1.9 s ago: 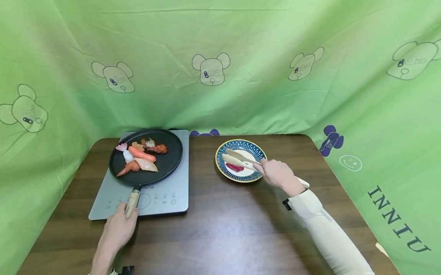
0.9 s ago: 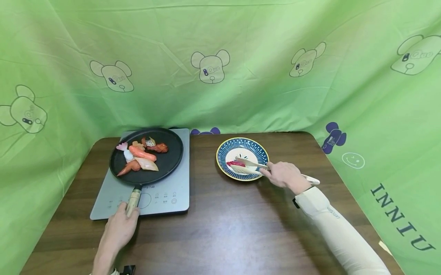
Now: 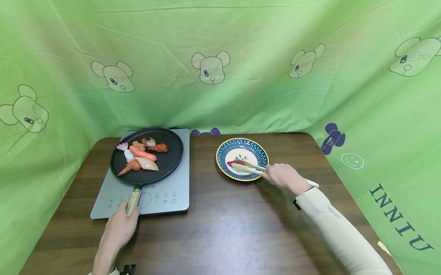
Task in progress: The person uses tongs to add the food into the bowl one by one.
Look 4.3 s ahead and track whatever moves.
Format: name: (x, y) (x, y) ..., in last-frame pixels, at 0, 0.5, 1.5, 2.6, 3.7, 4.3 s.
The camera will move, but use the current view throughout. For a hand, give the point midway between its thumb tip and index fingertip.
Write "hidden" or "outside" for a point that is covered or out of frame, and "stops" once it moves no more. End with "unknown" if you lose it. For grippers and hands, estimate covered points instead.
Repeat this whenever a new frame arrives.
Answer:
cream kitchen tongs: (265, 171) (267, 170) (267, 163) (266, 157) (233, 155) (208, 155)
dark red food piece: (235, 163) (236, 160) (240, 147) (235, 139) (197, 138) (170, 140)
right hand: (271, 176) (273, 175) (276, 170) (274, 164) (240, 162) (216, 161)

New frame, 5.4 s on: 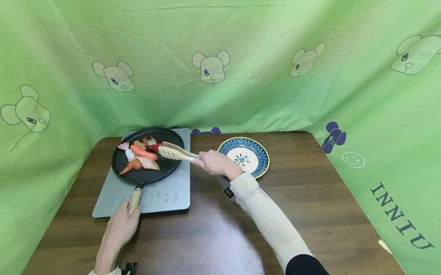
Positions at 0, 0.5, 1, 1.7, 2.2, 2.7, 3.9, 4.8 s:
cream kitchen tongs: (194, 157) (195, 154) (194, 149) (193, 145) (191, 145) (188, 145) (187, 145) (205, 135)
dark red food piece: (156, 147) (160, 144) (166, 139) (166, 136) (162, 135) (160, 134) (158, 136) (164, 140)
right hand: (201, 164) (201, 160) (202, 153) (199, 149) (195, 149) (192, 150) (191, 149) (209, 138)

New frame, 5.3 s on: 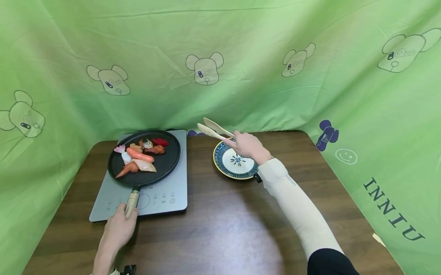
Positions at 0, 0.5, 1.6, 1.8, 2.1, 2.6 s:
cream kitchen tongs: (228, 137) (254, 149) (273, 175) stops
right hand: (234, 141) (258, 153) (280, 177) (281, 177) (281, 179) (280, 184)

